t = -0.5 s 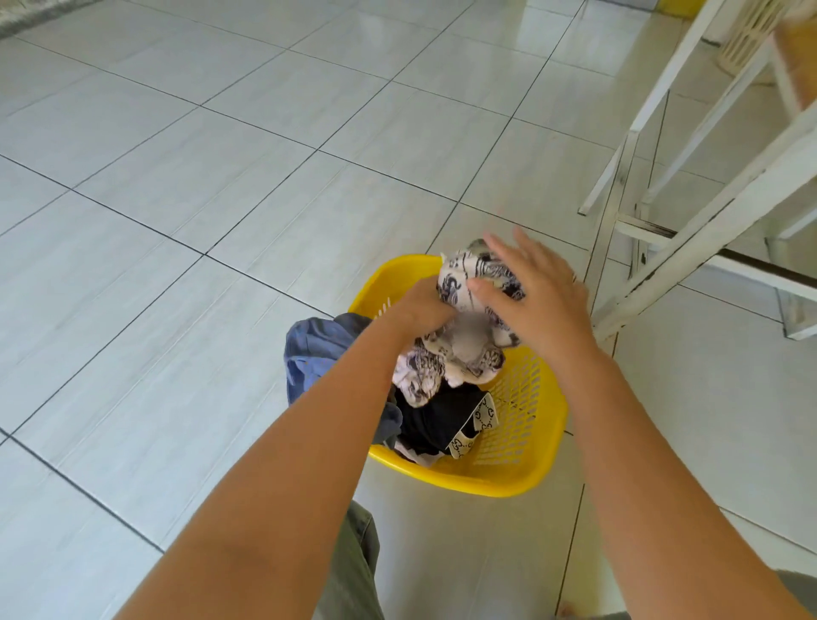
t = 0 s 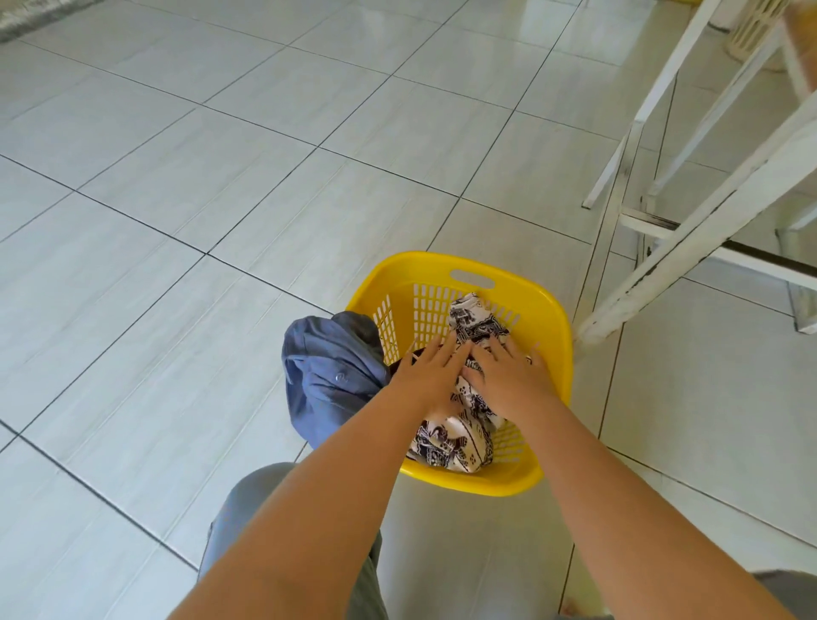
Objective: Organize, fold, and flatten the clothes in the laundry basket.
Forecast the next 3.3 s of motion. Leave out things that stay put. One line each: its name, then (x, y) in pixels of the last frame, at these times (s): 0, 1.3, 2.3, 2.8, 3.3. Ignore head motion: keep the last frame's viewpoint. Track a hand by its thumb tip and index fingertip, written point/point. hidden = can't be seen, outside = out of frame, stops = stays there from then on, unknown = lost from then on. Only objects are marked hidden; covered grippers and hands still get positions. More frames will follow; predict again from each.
black-and-white patterned garment: (465, 390) (396, 466) stops
blue buttoned shirt: (332, 375) (327, 390) (381, 301) (446, 388) (441, 380)
left hand: (459, 406)/(467, 339) (349, 388)/(333, 330) (370, 257)/(388, 251) (432, 341)/(403, 306) (436, 405)/(428, 360)
right hand: (464, 364)/(474, 337) (349, 414)/(365, 329) (407, 286)/(422, 266) (455, 373)/(480, 327) (453, 425)/(466, 361)

